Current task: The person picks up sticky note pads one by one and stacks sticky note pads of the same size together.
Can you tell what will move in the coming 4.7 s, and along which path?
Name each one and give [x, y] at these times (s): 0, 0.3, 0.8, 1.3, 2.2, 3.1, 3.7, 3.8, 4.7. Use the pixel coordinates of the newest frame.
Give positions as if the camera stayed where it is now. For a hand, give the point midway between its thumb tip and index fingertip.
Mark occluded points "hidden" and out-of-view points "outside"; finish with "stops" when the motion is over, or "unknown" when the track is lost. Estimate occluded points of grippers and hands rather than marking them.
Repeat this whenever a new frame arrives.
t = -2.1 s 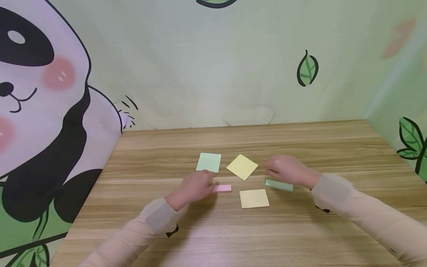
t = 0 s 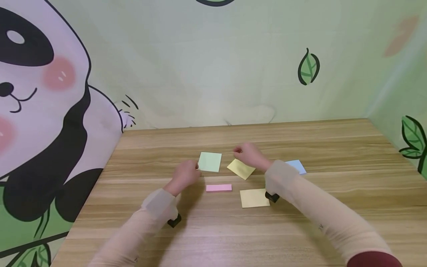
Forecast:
left hand: [195, 171] [195, 170] [196, 170] [197, 170] [196, 171] [197, 165] [200, 163] [202, 163] [223, 168]
right hand: [230, 151] [226, 152] [221, 156] [216, 159] [217, 161] [218, 156] [231, 155] [238, 156] [250, 164]

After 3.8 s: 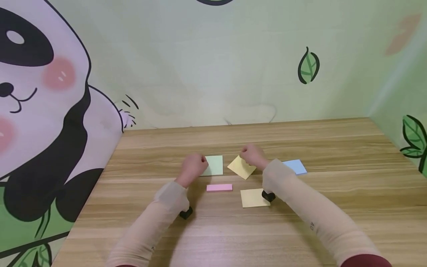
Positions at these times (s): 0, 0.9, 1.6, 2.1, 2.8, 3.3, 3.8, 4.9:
left hand: [202, 163] [223, 168] stops
right hand: [237, 155] [250, 163] [251, 163] [250, 162] [249, 162] stops

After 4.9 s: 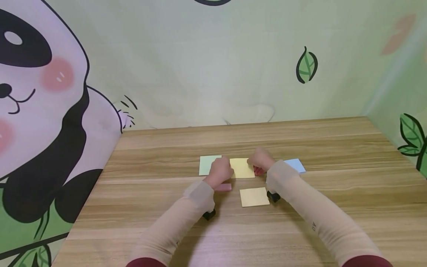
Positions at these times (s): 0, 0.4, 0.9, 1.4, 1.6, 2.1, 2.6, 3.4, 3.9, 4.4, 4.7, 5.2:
left hand: [225, 168] [222, 168] [218, 173] [218, 177] [217, 178] [216, 178] [216, 178] [219, 176] [228, 175] [229, 177] [229, 175] [226, 174]
right hand: [246, 162] [239, 161] [233, 162] [231, 162] [231, 163] [231, 162] [231, 161] [232, 156] [236, 156] [237, 157] [238, 157] [241, 158]

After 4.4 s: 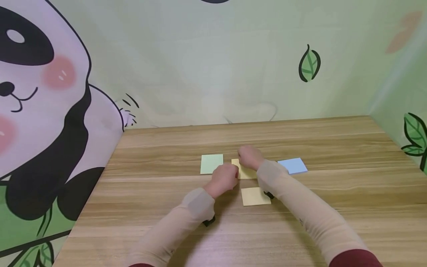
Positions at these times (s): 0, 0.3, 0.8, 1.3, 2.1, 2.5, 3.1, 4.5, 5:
left hand: [230, 176] [231, 174] [228, 173] [228, 174] [229, 168] [230, 165] [229, 169] stops
right hand: [238, 156] [240, 156] [243, 157] [245, 154] [249, 155] [250, 156] [252, 158] [253, 163] [252, 163]

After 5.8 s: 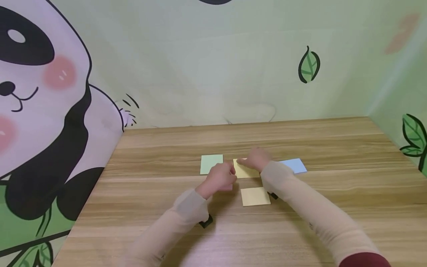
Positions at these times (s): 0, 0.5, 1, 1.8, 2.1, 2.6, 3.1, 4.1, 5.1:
yellow square sticky note pad: [246, 168] [246, 168] [247, 168] [247, 168] [243, 166] [235, 163] [228, 163] [219, 164] [218, 164]
left hand: [230, 173] [232, 178] [229, 180] [228, 181] [228, 181] [225, 183] [218, 184] [207, 183] [199, 177]
right hand: [240, 159] [237, 156] [236, 156] [235, 162] [232, 159] [226, 153] [219, 152] [211, 152] [211, 154]

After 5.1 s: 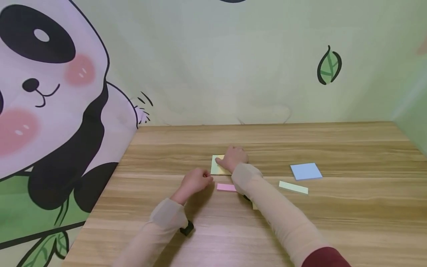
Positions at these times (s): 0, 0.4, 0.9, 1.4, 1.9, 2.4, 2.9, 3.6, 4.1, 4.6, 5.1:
left hand: [209, 177] [207, 173] [208, 167] [209, 167] [210, 167] [209, 161] [211, 160] [210, 169] [211, 171] [211, 168] [211, 161]
right hand: [221, 154] [232, 154] [240, 161] [238, 164] [234, 165] [237, 158] [235, 157] [236, 161] [236, 164] [236, 160] [232, 152]

